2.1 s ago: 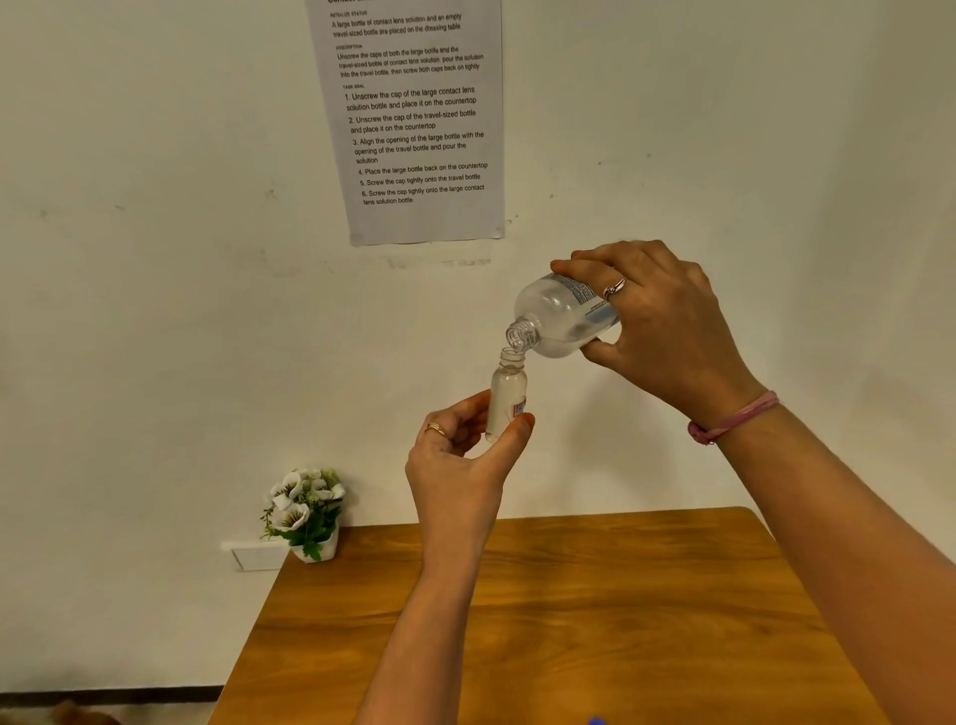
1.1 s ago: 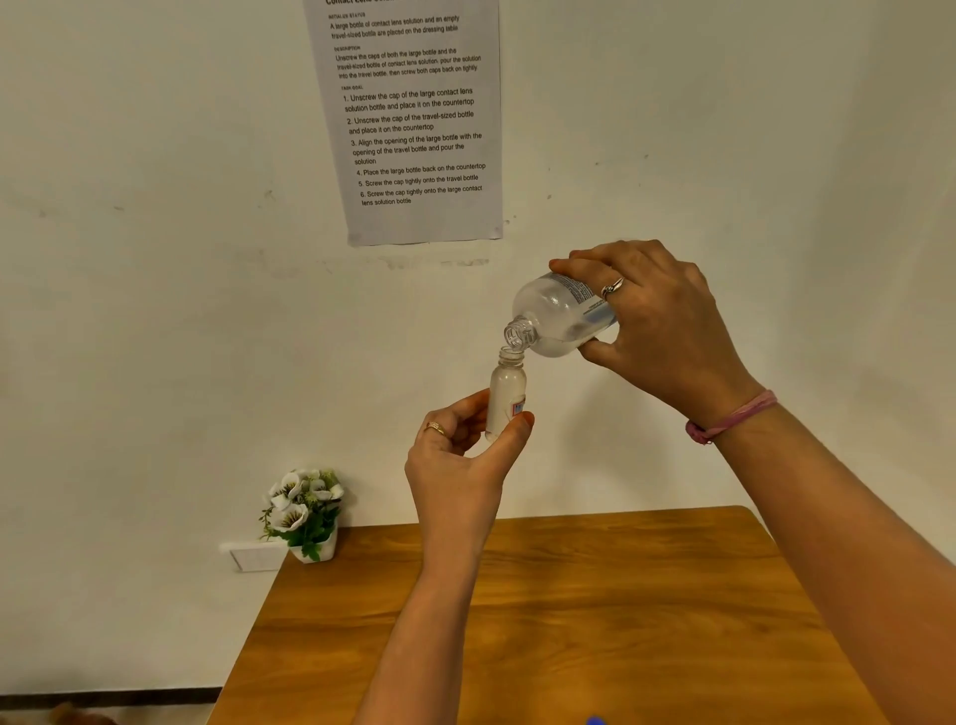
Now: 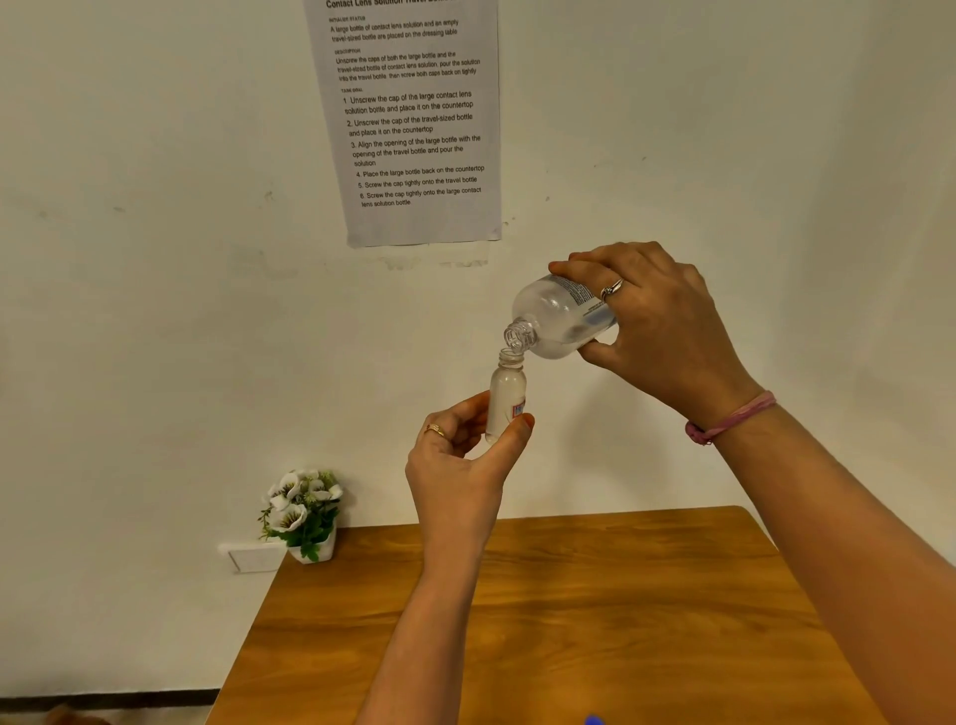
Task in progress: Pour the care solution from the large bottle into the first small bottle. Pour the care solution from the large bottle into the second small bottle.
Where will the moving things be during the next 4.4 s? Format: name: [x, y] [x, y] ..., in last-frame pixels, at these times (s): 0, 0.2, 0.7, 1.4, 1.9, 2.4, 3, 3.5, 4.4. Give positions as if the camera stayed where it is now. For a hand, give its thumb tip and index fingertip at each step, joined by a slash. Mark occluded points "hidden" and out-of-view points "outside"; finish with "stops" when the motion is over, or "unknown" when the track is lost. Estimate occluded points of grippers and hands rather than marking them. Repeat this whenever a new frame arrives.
large clear solution bottle: [571, 309] [571, 311] [575, 313] [567, 385] [547, 513] [567, 571] [605, 599] [615, 599] [668, 602]
small clear bottle with bluish label: [506, 396] [508, 397] [510, 399] [479, 448] [462, 589] [481, 710] outside outside outside
left hand: [527, 414]/[491, 394] [527, 416]/[491, 394] [530, 418]/[496, 395] [501, 469]/[469, 440] [481, 609]/[461, 575] outside/[468, 693] outside outside outside
right hand: [576, 336]/[564, 265] [578, 339]/[564, 267] [580, 341]/[569, 267] [550, 426]/[572, 347] [523, 537]/[559, 476] [543, 598]/[578, 532] [583, 623]/[613, 562] [595, 624]/[622, 565] [650, 628]/[672, 567]

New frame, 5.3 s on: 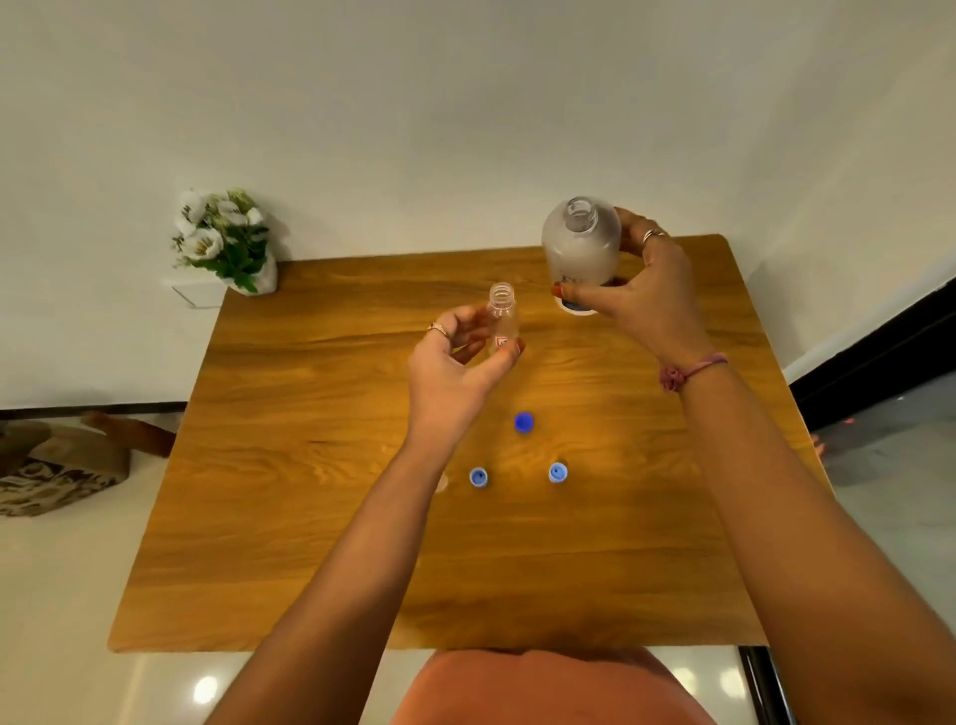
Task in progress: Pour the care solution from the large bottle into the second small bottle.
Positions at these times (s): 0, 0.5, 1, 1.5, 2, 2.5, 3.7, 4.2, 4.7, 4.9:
large clear solution bottle: [581, 254] [493, 121] outside outside outside outside outside outside outside outside
small clear bottle with red label: [503, 317] [395, 167] [308, 39] outside outside outside outside stops
left hand: [520, 342]/[491, 308] [417, 203]/[386, 152] [348, 79]/[303, 11] [340, 2]/outside outside outside outside outside stops
right hand: [554, 283]/[595, 210] [464, 178]/[500, 56] [420, 22]/outside outside outside outside outside outside outside outside

